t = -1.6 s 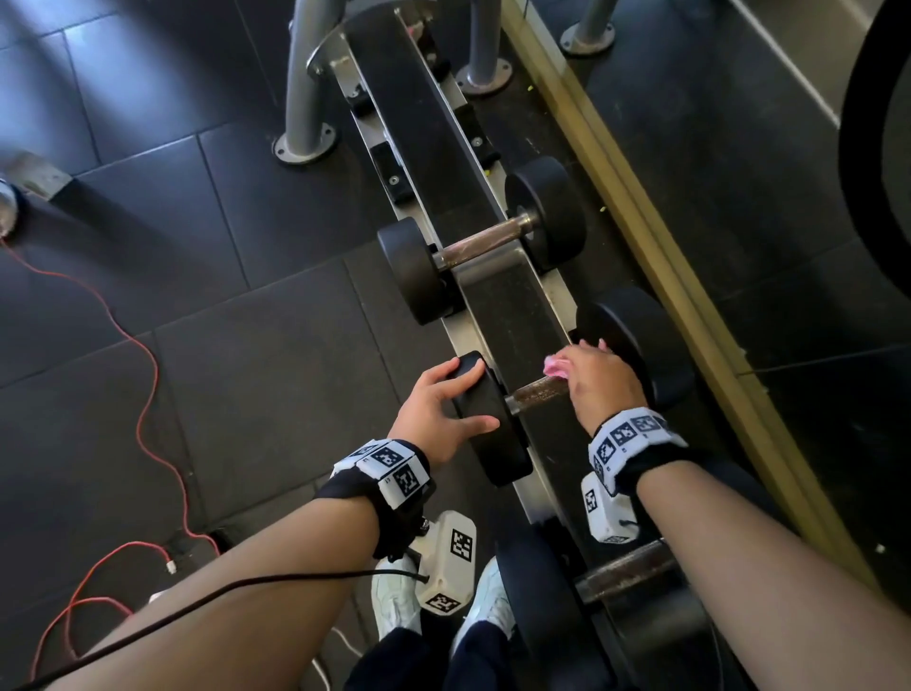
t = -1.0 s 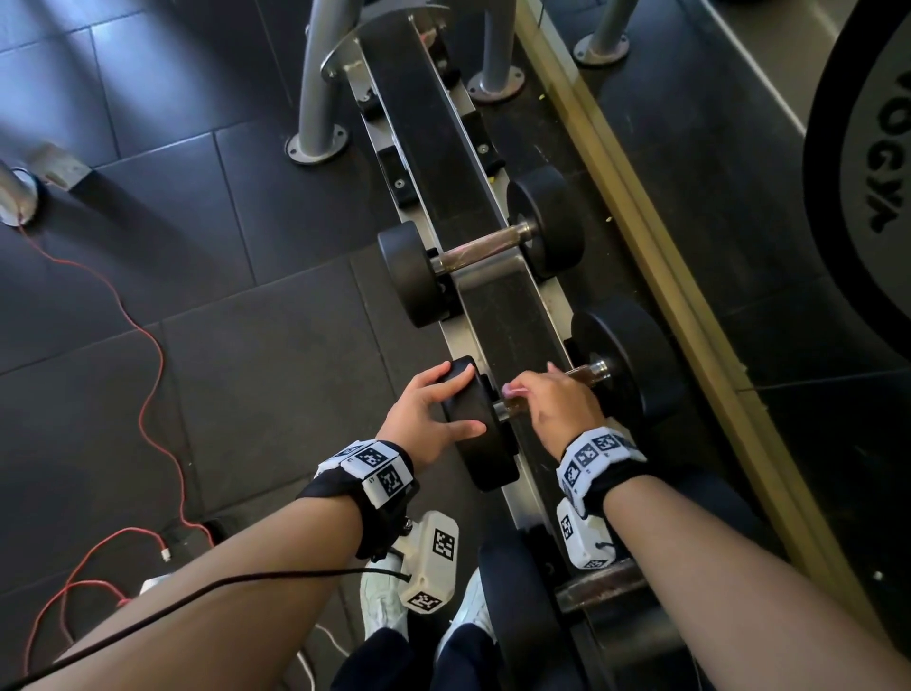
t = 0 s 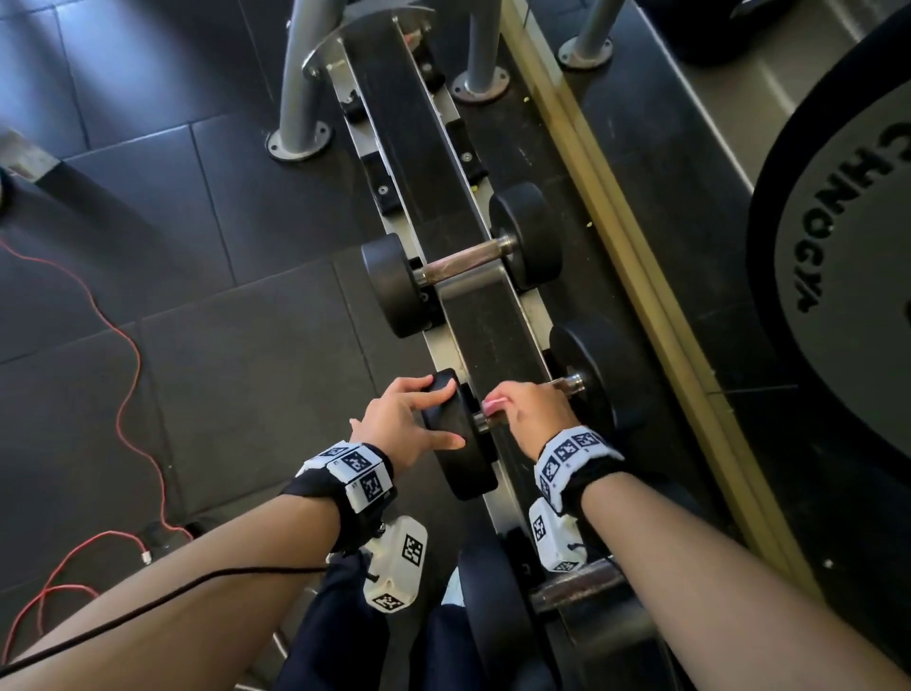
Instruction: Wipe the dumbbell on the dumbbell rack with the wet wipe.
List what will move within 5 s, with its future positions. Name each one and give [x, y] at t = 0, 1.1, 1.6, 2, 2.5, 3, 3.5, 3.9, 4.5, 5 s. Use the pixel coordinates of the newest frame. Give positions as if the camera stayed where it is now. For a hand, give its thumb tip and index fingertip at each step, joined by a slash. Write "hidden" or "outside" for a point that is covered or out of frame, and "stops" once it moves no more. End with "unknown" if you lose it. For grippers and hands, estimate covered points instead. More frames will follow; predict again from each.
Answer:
pink wet wipe: [494, 406] [496, 259] [492, 255] [441, 272] [433, 270] [450, 260] [462, 216] [462, 243] [451, 251] [450, 235]
left hand: [463, 448]/[462, 392] [391, 272]/[395, 234] stops
right hand: [505, 405]/[485, 407] [508, 249]/[509, 270] [493, 256]/[494, 247] [445, 259]/[441, 269] [429, 277]/[427, 262] [446, 266]/[445, 253] [476, 226]/[464, 213] [470, 261]/[458, 243] [456, 246]/[454, 256] [452, 236]/[445, 242]

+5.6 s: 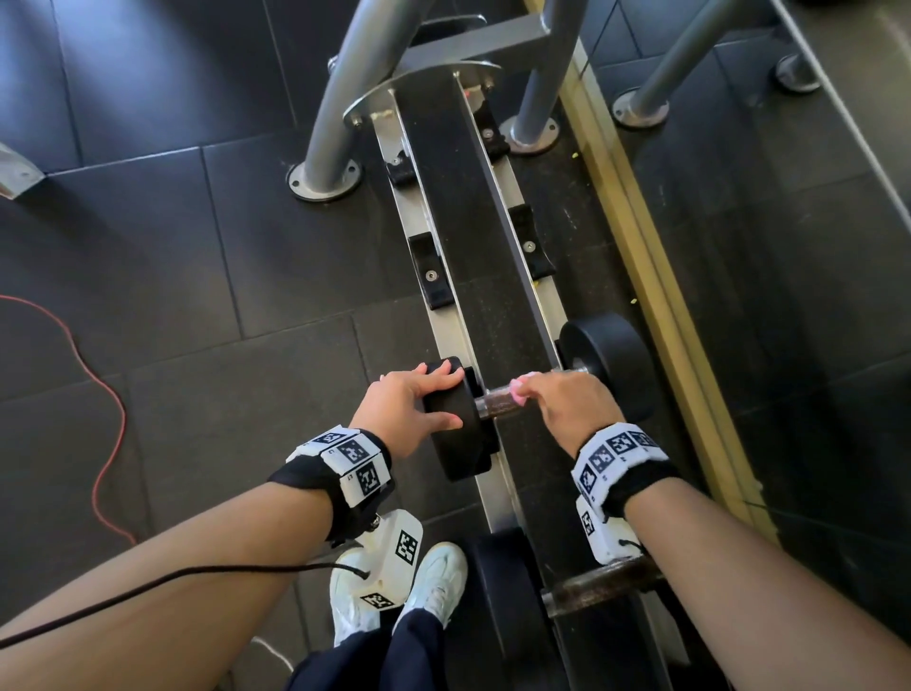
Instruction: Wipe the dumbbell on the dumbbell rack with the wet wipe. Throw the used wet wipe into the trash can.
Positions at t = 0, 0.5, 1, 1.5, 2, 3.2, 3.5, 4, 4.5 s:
pink wet wipe: [518, 389] [526, 381] [512, 383] [486, 381] [520, 377] [554, 424] [559, 411] [540, 410] [572, 417]
right hand: [535, 396]/[514, 397] [534, 389]/[520, 377] [526, 382]/[509, 377] [488, 371]/[482, 381] [524, 375]/[515, 380] [562, 414]/[563, 405] [571, 410]/[576, 400] [518, 417]/[537, 397] [565, 416]/[576, 412]

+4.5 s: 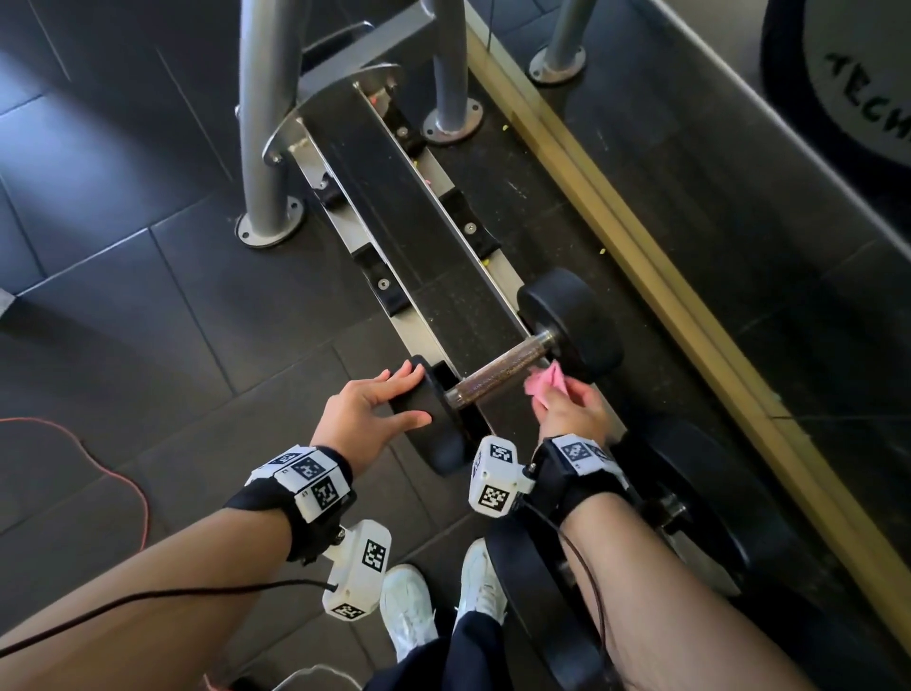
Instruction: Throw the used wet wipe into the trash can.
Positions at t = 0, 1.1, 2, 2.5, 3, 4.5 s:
pink wet wipe: [547, 382] [501, 367] [470, 385] [500, 426] hidden hidden
left hand: [429, 421]/[425, 366] [428, 421]/[423, 366] [427, 422]/[421, 366] [403, 427]/[413, 396] unknown
right hand: [539, 383]/[549, 376] [497, 369]/[488, 358] [471, 388]/[461, 374] [491, 429]/[487, 426] unknown

